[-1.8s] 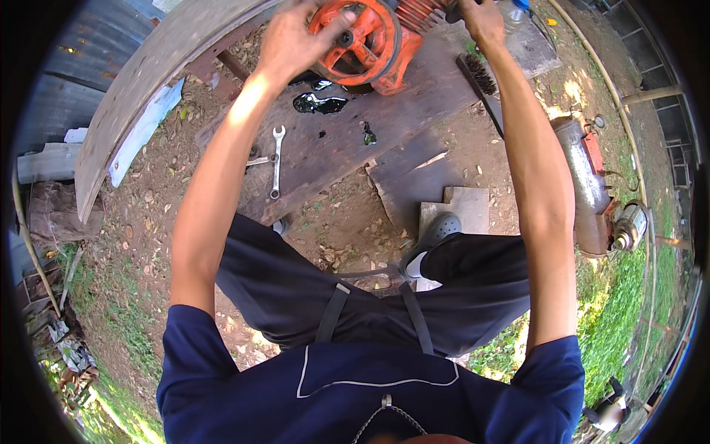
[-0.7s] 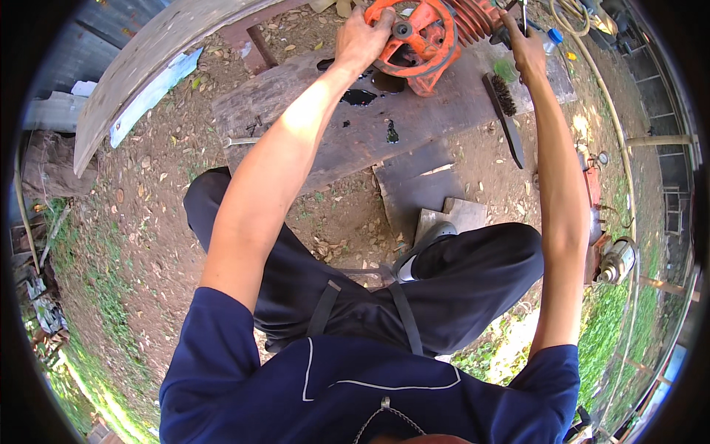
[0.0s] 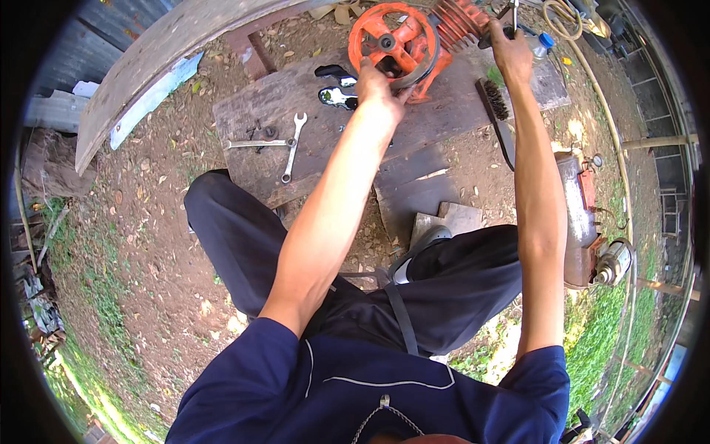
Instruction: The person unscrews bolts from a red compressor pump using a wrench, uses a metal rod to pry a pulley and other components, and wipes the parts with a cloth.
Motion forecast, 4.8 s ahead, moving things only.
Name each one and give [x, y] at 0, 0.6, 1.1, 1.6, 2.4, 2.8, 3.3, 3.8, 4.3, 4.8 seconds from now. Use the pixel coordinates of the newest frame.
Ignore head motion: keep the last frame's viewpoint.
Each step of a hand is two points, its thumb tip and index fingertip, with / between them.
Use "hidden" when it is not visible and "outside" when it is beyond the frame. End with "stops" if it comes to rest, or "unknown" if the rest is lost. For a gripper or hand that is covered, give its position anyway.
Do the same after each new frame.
red-orange compressor pump with pulley: [413, 49] [417, 49] [414, 45] [423, 42] [426, 46] [445, 56] stops
silver combination wrench: [516, 17] [515, 21] [487, 7] [493, 16] [488, 25] [510, 77] [480, 112] [462, 104] [458, 97] [455, 97]
left hand: [364, 57]/[384, 60] [390, 19]/[372, 31] [385, 26]/[373, 38] [403, 13]/[383, 22] [430, 9]/[402, 13] [451, 11]/[429, 11] [435, 9]/[408, 12] [289, 77]/[285, 78] [277, 74]/[271, 74] [308, 79]/[302, 75]
right hand: [488, 20]/[511, 33] [489, 22]/[509, 34] [471, 9]/[489, 17] [482, 20]/[499, 36] [484, 31]/[497, 42] [504, 82]/[495, 90] [475, 123]/[477, 126] [464, 120]/[467, 105] [462, 119]/[463, 107] [459, 122]/[458, 107]

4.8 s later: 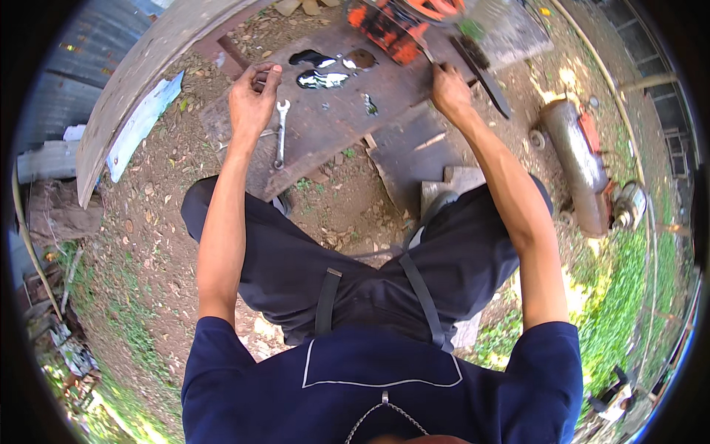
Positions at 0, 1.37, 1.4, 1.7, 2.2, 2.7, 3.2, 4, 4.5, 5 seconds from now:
red-orange compressor pump with pulley: [402, 20] [402, 20] [402, 20] [402, 20] [402, 20] [402, 20] [402, 20] [402, 20] [407, 16] [419, 13]
silver combination wrench: [428, 57] [439, 71] stops
dark olive cloth: hidden hidden hidden hidden hidden hidden [412, 169] [440, 163] [459, 92] [443, 83]
left hand: [278, 69]/[272, 68] [340, 188]/[339, 186] [342, 190]/[340, 190] [347, 206]/[341, 201] [339, 208]/[332, 202] [362, 164]/[356, 159] [397, 189]/[393, 164] [448, 140]/[452, 127] [368, 4]/[360, 3] [382, 11]/[374, 12]
right hand: [439, 81]/[436, 67] [344, 156]/[342, 149] [343, 156]/[342, 149] [354, 165]/[355, 162] [353, 175]/[355, 175] [376, 159]/[369, 162] [426, 152]/[420, 145] [450, 143]/[458, 137] [459, 14]/[460, 38] outside/[455, 14]

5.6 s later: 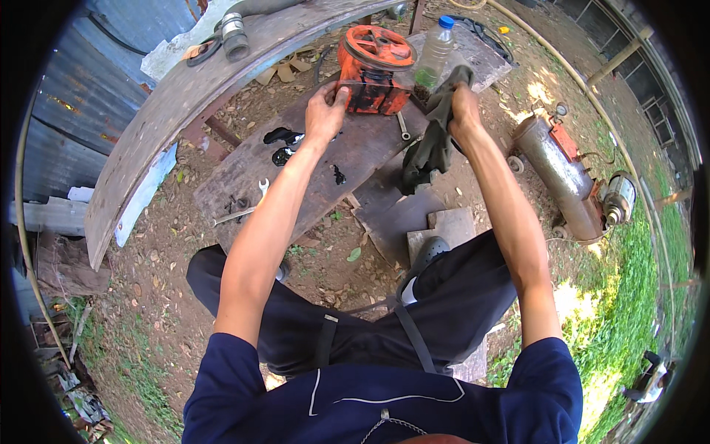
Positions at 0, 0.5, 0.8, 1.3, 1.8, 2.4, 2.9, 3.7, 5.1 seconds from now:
dark olive cloth: [433, 135] [412, 125] [403, 125] [410, 149] [408, 136] [391, 139] [402, 139] [403, 142] [392, 167]
left hand: [345, 87]/[337, 83] [346, 83]/[342, 80] [345, 88]/[340, 84] [341, 88]/[338, 84] [340, 85]/[339, 79] [341, 88]/[339, 83] [319, 114]/[313, 100] [341, 89]/[339, 83] [298, 137]/[293, 129]
right hand: [451, 81]/[450, 87] [406, 74]/[408, 73] [368, 87]/[378, 77] [397, 108]/[381, 84] [427, 103]/[433, 92] [343, 136]/[354, 103] [375, 129]/[372, 118] [375, 124]/[374, 112] [388, 81]/[400, 72]

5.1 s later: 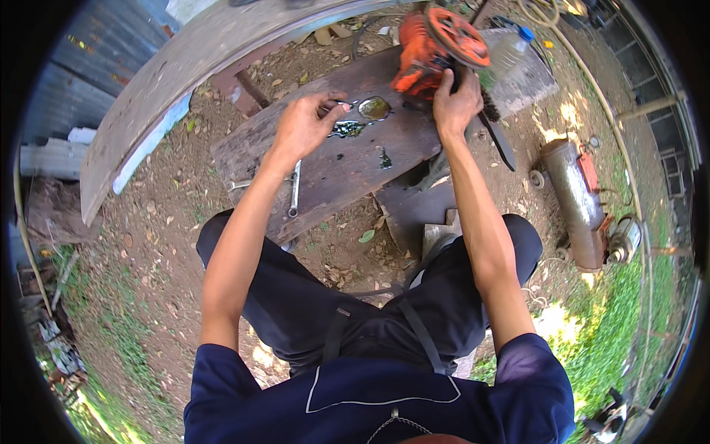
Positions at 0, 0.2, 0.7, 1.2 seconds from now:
dark olive cloth: [435, 161] [441, 151] [447, 134] [450, 140]
left hand: [347, 110]/[341, 99] [341, 118]/[335, 108] [345, 105]/[341, 95] [357, 128]/[353, 118]
right hand: [451, 73]/[464, 67] [458, 80]/[463, 64] [461, 82]/[459, 62] [468, 90]/[477, 73]

